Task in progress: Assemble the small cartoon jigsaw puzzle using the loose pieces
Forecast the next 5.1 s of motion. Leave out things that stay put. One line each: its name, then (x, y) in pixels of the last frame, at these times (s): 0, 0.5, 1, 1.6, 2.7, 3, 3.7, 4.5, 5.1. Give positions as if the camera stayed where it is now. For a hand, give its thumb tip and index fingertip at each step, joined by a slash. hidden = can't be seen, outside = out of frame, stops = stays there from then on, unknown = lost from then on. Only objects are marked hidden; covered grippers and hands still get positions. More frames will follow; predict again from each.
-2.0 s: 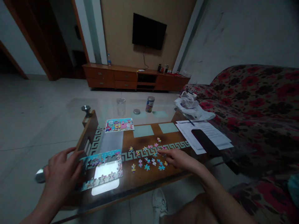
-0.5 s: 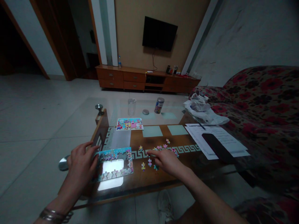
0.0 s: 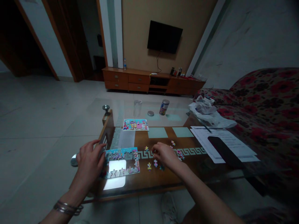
small blue jigsaw piece: (175, 165) (175, 165) (175, 165) (175, 165) (175, 165) (175, 165) (175, 165) (166, 155) (116, 145)
left hand: (103, 151)/(105, 146) (100, 151)/(104, 144) (100, 150)/(104, 145) (97, 148)/(100, 143) (171, 212)/(182, 202) (177, 201)/(187, 189) (174, 196)/(185, 183) (170, 187)/(175, 171) (116, 144)/(115, 143)
right hand: (156, 154)/(153, 153) (154, 151)/(153, 150) (149, 149)/(147, 148) (160, 141)/(157, 141) (190, 174)/(183, 168) (187, 171)/(184, 170) (181, 166)/(175, 163) (168, 156)/(166, 155) (117, 147)/(119, 146)

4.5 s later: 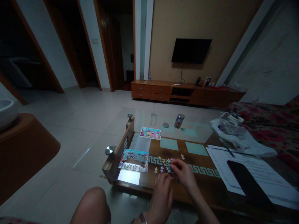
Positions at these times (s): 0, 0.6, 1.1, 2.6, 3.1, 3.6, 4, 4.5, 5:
small blue jigsaw piece: (170, 164) (133, 146) (126, 145) (127, 149) (128, 149) (126, 151) (126, 151) hidden hidden
left hand: (169, 190)/(175, 179) (133, 146)/(132, 145) (125, 145)/(128, 144) (126, 149)/(126, 148) (124, 149)/(126, 146) (121, 150)/(124, 148) (122, 150)/(124, 148) (121, 155)/(128, 151) (123, 157)/(128, 153)
right hand: (171, 165)/(170, 165) (133, 147)/(135, 147) (136, 146)/(134, 147) (128, 153)/(127, 149) (129, 152)/(129, 149) (129, 155)/(129, 153) (128, 156)/(129, 153) (134, 151)/(132, 150) (133, 152)/(133, 153)

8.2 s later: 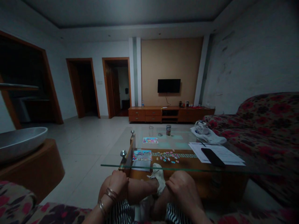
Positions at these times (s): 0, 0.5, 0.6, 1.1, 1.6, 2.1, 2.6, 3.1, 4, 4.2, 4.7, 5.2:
left hand: (129, 182)/(126, 176) (127, 181)/(128, 182) (127, 181)/(129, 182) (150, 158)/(151, 160) (132, 152)/(134, 153) (129, 149)/(130, 150) stops
right hand: (174, 187)/(168, 191) (172, 174)/(169, 176) (171, 166)/(167, 169) (166, 144)/(164, 146) (166, 151)/(165, 151) (162, 153)/(162, 154) stops

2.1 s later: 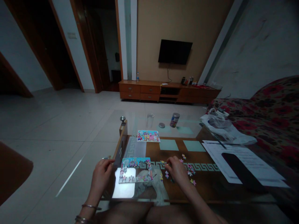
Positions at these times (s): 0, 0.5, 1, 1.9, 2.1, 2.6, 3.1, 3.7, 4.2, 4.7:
right hand: (168, 165)/(168, 164) (168, 165)/(168, 164) (168, 165)/(169, 164) (168, 164)/(168, 164) (168, 165)/(168, 164) (169, 165)/(169, 165) (171, 165)/(168, 164) (173, 163)/(170, 163) (173, 163)/(170, 164) (177, 160)/(172, 160)

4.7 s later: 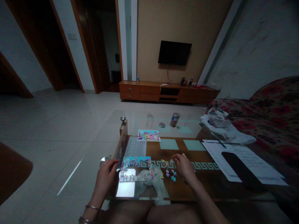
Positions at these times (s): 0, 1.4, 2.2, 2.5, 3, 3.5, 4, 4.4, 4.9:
small yellow jigsaw piece: (162, 175) (161, 175) (129, 165) (127, 166) (129, 169) (131, 172) (132, 168) (131, 168) hidden
left hand: (116, 164)/(119, 163) (124, 168)/(126, 168) (127, 169)/(127, 169) (125, 168)/(125, 167) (125, 170)/(126, 167) (128, 171)/(129, 169) (119, 168)/(123, 166) (124, 170)/(128, 168) (129, 172)/(132, 164)
right hand: (176, 159)/(172, 159) (163, 171)/(162, 177) (127, 165)/(128, 166) (129, 165)/(128, 166) (130, 171)/(130, 173) (133, 173)/(133, 176) (135, 168)/(134, 170) stops

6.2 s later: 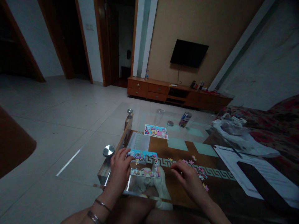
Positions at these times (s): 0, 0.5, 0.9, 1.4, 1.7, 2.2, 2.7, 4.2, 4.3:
left hand: (126, 165)/(135, 159) (132, 165)/(138, 162) (131, 164)/(138, 161) (126, 154)/(125, 159) (121, 154)/(124, 156) (121, 156)/(122, 156) (122, 156)/(122, 156) stops
right hand: (173, 170)/(171, 173) (184, 174)/(181, 176) (184, 174)/(181, 177) (187, 172)/(181, 168) (192, 174)/(183, 165) (195, 175)/(187, 165) (194, 173)/(187, 165) (213, 167)/(208, 162) (211, 166)/(206, 162)

